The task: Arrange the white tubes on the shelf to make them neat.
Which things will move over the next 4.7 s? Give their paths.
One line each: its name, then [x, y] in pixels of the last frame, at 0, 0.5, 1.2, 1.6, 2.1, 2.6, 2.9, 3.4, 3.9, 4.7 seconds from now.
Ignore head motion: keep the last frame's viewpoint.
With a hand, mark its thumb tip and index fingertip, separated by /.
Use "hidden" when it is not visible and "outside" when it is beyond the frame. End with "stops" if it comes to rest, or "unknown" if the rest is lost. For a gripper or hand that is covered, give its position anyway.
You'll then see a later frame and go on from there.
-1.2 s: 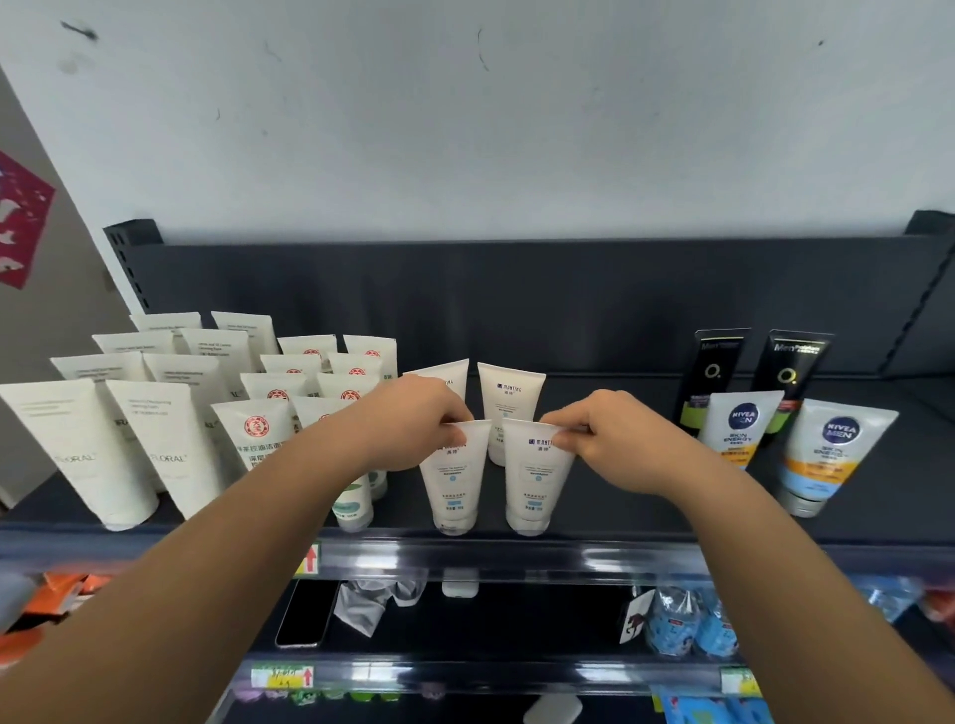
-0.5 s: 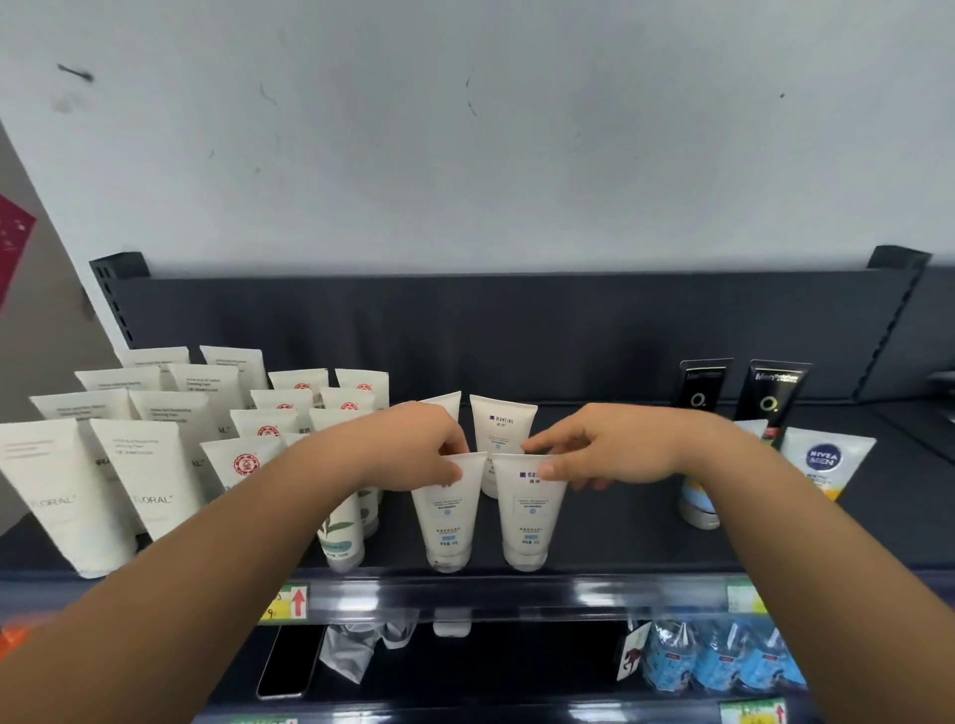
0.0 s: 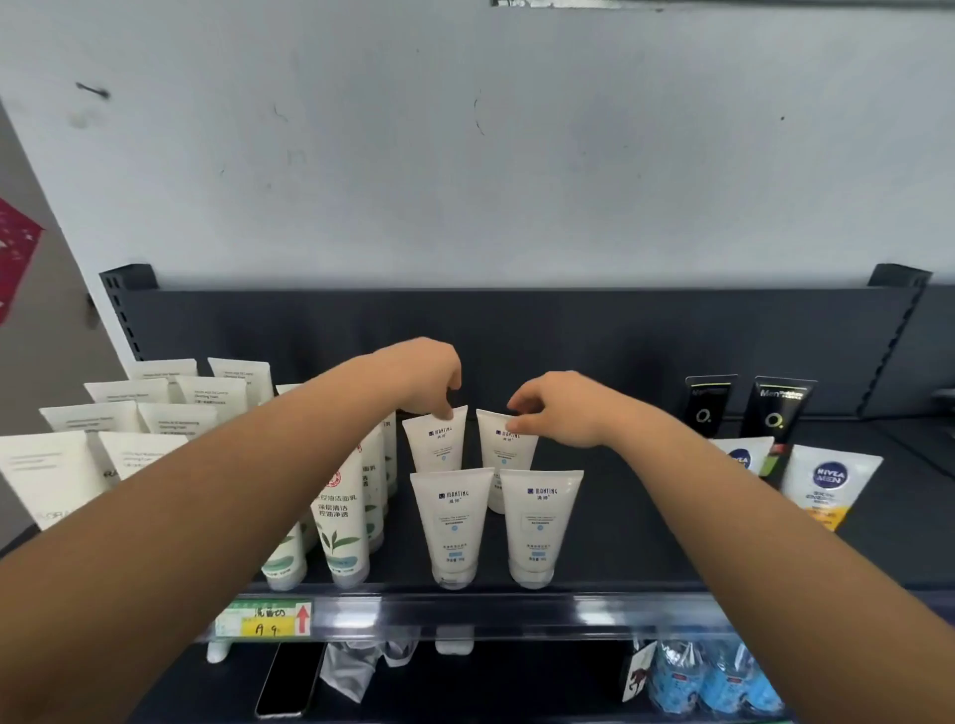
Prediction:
white tube with blue print: [437, 452] [453, 454] [457, 456] [458, 455] [442, 456] stops
white tube with blue print: [506, 454] [524, 453] [532, 456] stops
Nivea Men face wash tube: [742, 458] [742, 458] [742, 458] [742, 458] [742, 458] [742, 458] [742, 458] [769, 504] [769, 520] [756, 524]
Nivea Men face wash tube: [825, 490] [825, 490] [825, 490] [825, 490] [825, 490] [825, 490] [825, 490] [846, 503] [847, 522] [841, 525]
left hand: [454, 413]/[456, 384] [455, 440]/[462, 431] [456, 453]/[472, 449] [469, 438]/[476, 437] [546, 409]/[549, 389] [666, 445]/[669, 396] [746, 454]/[745, 401] [718, 453]/[734, 445] [729, 470]/[746, 459] [739, 476]/[751, 461]
right hand: [505, 424]/[507, 408] [537, 430]/[517, 433] [548, 446]/[521, 453] [540, 444]/[517, 439] [646, 430]/[615, 399] [844, 470]/[799, 420] [844, 463]/[818, 432] [856, 463]/[812, 445] [858, 477]/[812, 456] [867, 481]/[817, 461]

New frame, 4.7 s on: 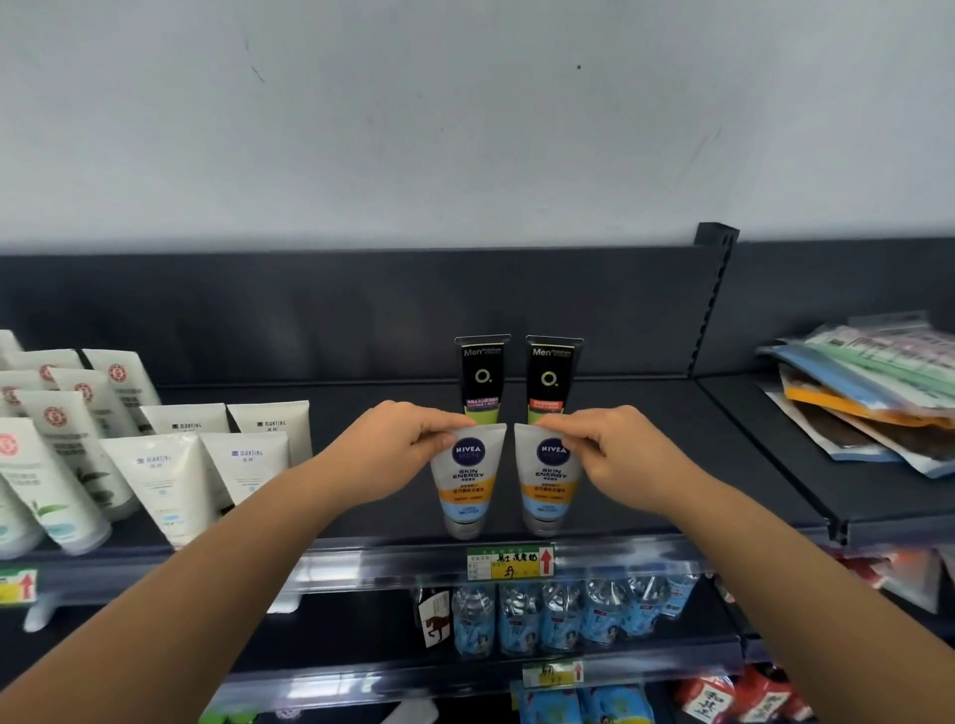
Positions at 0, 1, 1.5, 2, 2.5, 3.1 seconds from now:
black O2 tube with purple band: [482, 385] [482, 383] [467, 400] [463, 417] [467, 414] [472, 418]
black O2 tube with red band: [549, 385] [547, 385] [541, 400] [541, 414] [547, 412] [548, 413]
left hand: [453, 433]/[478, 419] [471, 353]/[495, 333] [451, 361]/[488, 349] [447, 381]/[492, 366] [450, 390]/[495, 373] [460, 395]/[484, 369]
right hand: [570, 435]/[532, 418] [564, 359]/[540, 335] [562, 364]/[527, 353] [563, 383]/[524, 366] [566, 394]/[530, 377] [561, 404]/[529, 382]

